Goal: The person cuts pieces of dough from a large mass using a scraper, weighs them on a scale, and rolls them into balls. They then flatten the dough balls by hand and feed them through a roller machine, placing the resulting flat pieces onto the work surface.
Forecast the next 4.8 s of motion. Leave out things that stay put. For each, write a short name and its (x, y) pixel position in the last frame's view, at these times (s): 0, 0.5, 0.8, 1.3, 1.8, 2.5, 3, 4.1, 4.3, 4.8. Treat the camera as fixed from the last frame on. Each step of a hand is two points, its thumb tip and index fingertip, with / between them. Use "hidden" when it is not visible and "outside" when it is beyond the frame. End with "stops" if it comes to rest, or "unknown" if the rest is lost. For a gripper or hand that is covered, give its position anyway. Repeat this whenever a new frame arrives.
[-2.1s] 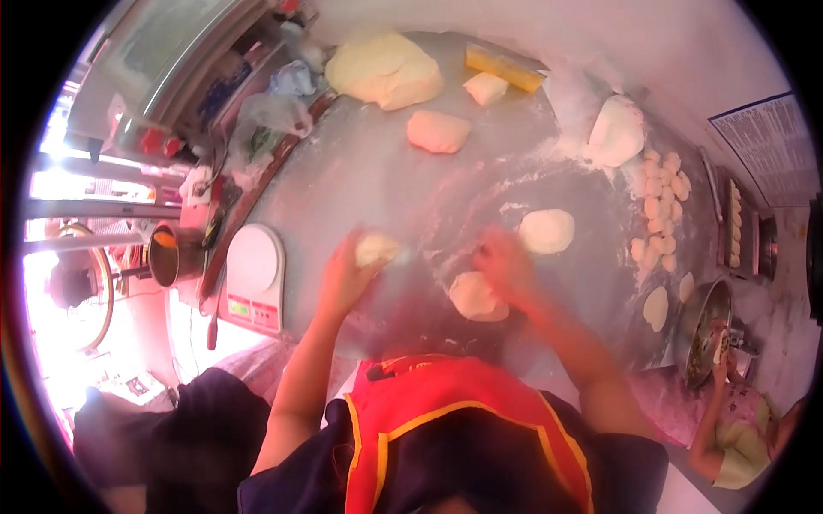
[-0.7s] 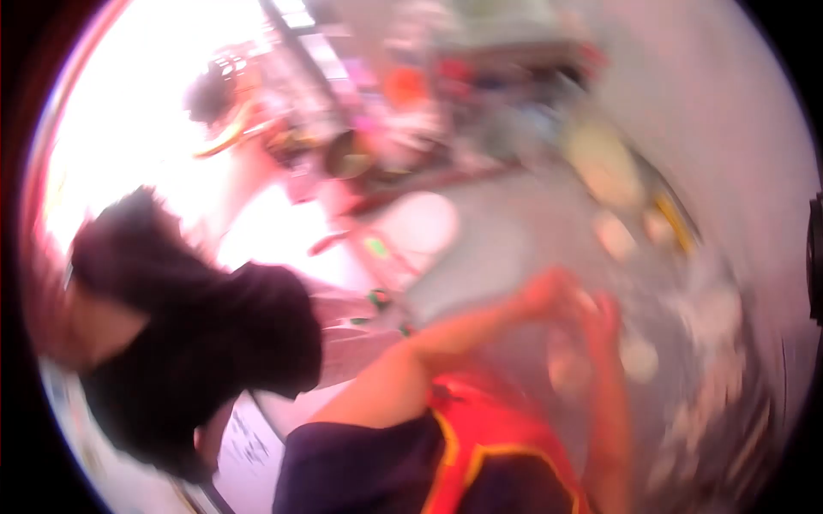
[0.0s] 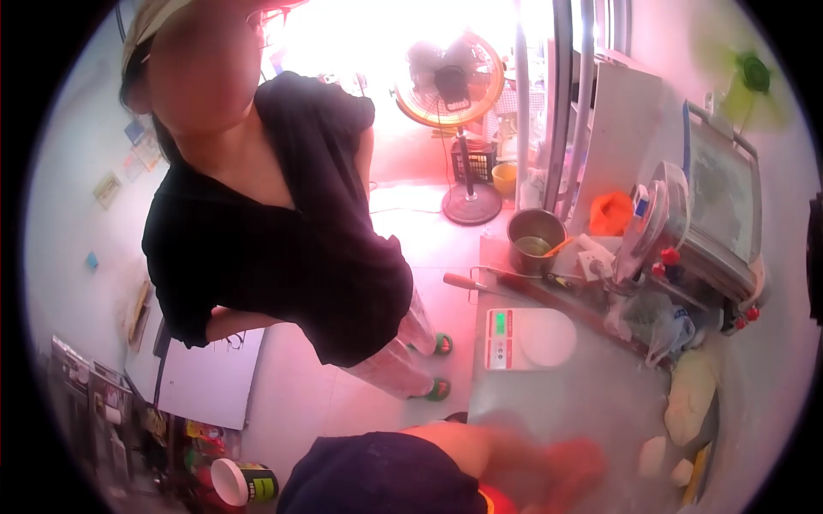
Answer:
flattened dough piece: (585, 480) (583, 474) (581, 470) (568, 471) (571, 470) (575, 467) (618, 479) stops
flattened dough piece: outside outside outside outside outside outside outside (550, 499) hidden hidden
left hand: (584, 475)/(598, 465) (590, 461)/(596, 454) (590, 462)/(596, 454) (568, 465)/(575, 451) (567, 474)/(578, 460) (561, 458)/(567, 446) (562, 479)/(567, 470) (561, 490)/(558, 483) (561, 498)/(553, 491) (584, 501)/(575, 504)
right hand: (580, 447)/(601, 442) (578, 471)/(600, 465) (579, 473)/(599, 470) (577, 484)/(589, 482) (575, 443)/(591, 438) (575, 469)/(582, 470) outside (546, 503)/(561, 504) (552, 487)/(569, 486) (564, 460)/(586, 455)

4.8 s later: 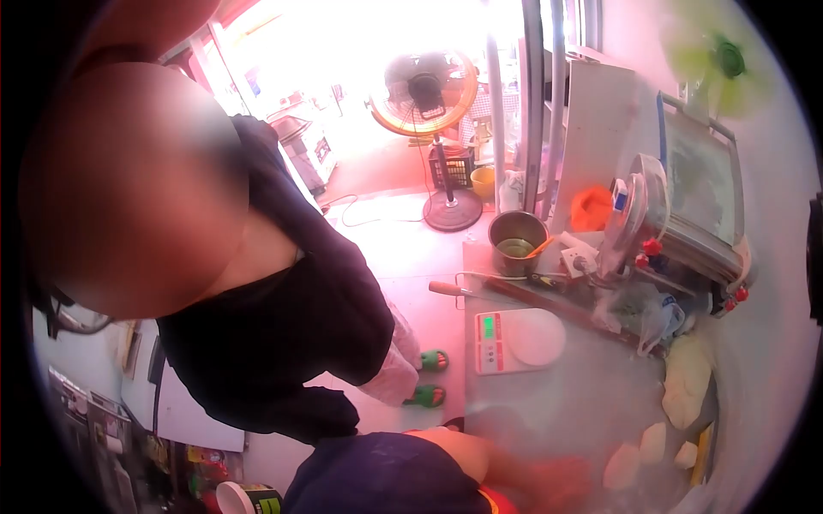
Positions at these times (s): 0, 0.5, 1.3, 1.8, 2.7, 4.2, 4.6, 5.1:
flattened dough piece: hidden hidden hidden hidden (556, 485) (693, 185) (694, 205) (693, 210)
left hand: (588, 493)/(580, 498) (581, 491)/(581, 491) (571, 492)/(573, 487) (550, 502)/(555, 495) (549, 480)/(559, 469) (685, 195)/(688, 187) (691, 207)/(686, 206) (699, 223)/(693, 221)
right hand: (566, 455)/(587, 448) (565, 471)/(585, 466) (560, 487)/(574, 482) (554, 481)/(566, 476) (556, 495)/(578, 490) (634, 372)/(647, 367) (579, 281)/(592, 266) (575, 287)/(583, 278)

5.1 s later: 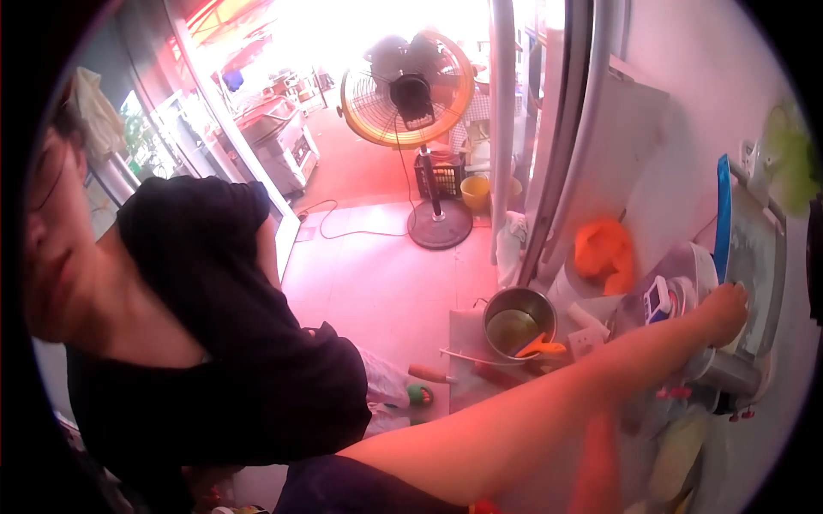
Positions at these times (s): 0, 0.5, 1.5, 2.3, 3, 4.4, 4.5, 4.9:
flattened dough piece: (733, 329) (734, 334) (730, 335) (678, 403) (681, 431) outside outside outside
left hand: (735, 347)/(729, 339) (730, 354)/(725, 344) (728, 354)/(725, 342) (730, 361)/(728, 345) (750, 360)/(756, 334) (634, 459)/(641, 470) (593, 496)/(596, 500) outside
right hand: (580, 392)/(590, 378) (680, 403)/(688, 390) (692, 379)/(695, 370) (666, 408)/(674, 402) (664, 446)/(665, 435) outside outside outside

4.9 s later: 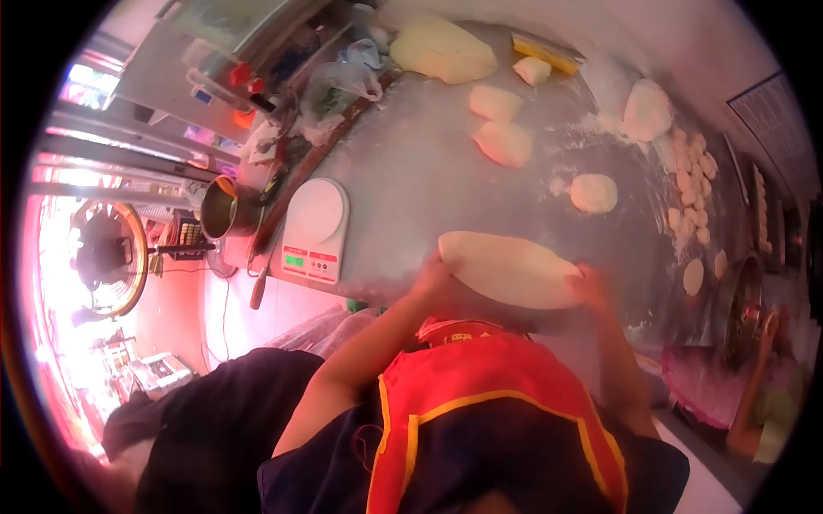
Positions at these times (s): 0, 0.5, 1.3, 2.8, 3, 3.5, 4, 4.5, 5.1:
flattened dough piece: (503, 143) (503, 143) (453, 154) (284, 3) (282, 1) outside (329, 45) (332, 48) (337, 52)
flattened dough piece: (511, 270) (468, 262) stops
left hand: (461, 259)/(463, 248) (399, 261)/(380, 249) (405, 142)/(439, 135) (261, 12)/(256, 11) (261, 13)/(256, 12) (260, 16)/(255, 11) (261, 21)/(260, 12) (256, 22)/(257, 15) (260, 8)/(254, 8)
right hand: (569, 279)/(574, 277) (526, 134)/(541, 127) (452, 142)/(462, 124) (330, 10)/(320, 15) (319, 12)/(310, 18) (305, 62)/(314, 35) (333, 36)/(329, 35) (346, 47)/(341, 48) (358, 69)/(362, 66)

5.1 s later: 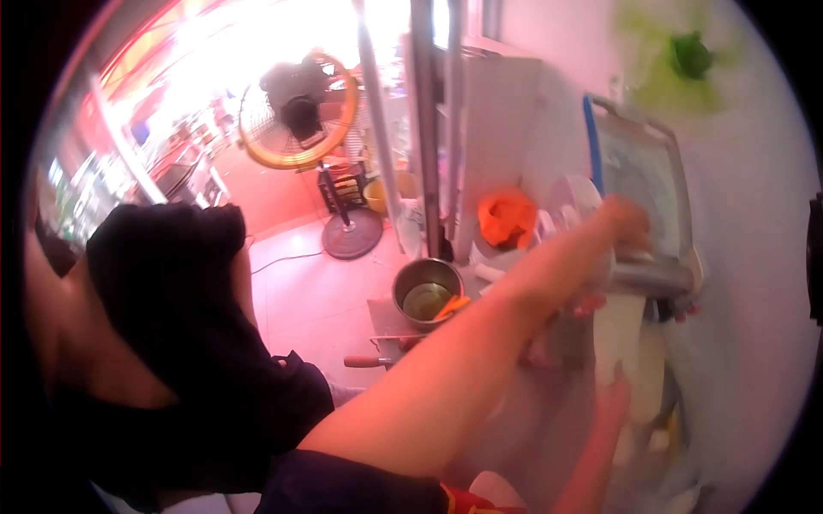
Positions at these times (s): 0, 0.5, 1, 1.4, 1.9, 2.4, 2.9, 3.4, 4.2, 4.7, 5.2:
flattened dough piece: (620, 333) (621, 346) (615, 367) (563, 479) (539, 471) stops
flattened dough piece: (626, 448) (626, 448) (626, 448) (626, 448) (626, 448) (623, 451) (680, 261) (645, 233) (644, 239) (645, 243) (625, 306)
left hand: (647, 254)/(640, 235) (597, 405)/(599, 402) (625, 358)/(642, 331) (558, 441)/(571, 448) (529, 441)/(529, 428) (572, 453)/(575, 447) (684, 247)/(676, 240) (633, 237)/(643, 228) (633, 246)/(634, 241) stops
right hand: (614, 364)/(613, 355) (636, 386)/(635, 375) (622, 420)/(623, 409) (583, 511)/(587, 501) (616, 469)/(619, 472) (625, 456)/(632, 456) (656, 421)/(664, 404) (626, 415)/(628, 403) (640, 282)/(625, 270) (634, 290)/(621, 278) (626, 302)/(613, 289)

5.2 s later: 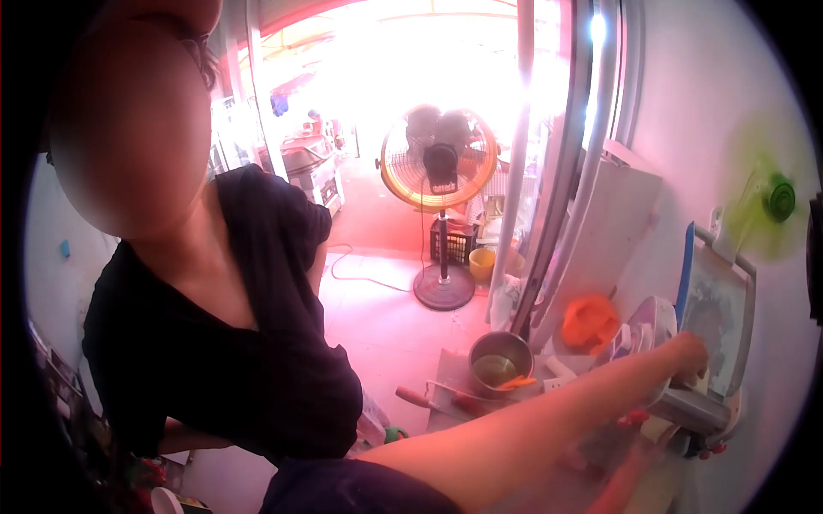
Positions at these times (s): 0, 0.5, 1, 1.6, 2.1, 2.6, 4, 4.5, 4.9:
flattened dough piece: (662, 430) (657, 435) (650, 445) (652, 458) (645, 466) (628, 472) outside stops
round flattened dough piece: hidden hidden hidden hidden hidden hidden outside outside (728, 428)
left hand: (687, 380)/(690, 375) (688, 384)/(691, 379) (687, 388)/(692, 381) (717, 379)/(713, 367) (629, 450)/(640, 451) (640, 422)/(661, 415) outside outside (724, 401)/(729, 395)
right hand: (665, 428)/(658, 414) (657, 443)/(652, 429) (644, 465)/(644, 452) (645, 491)/(650, 478) (645, 506)/(649, 494) outside unknown

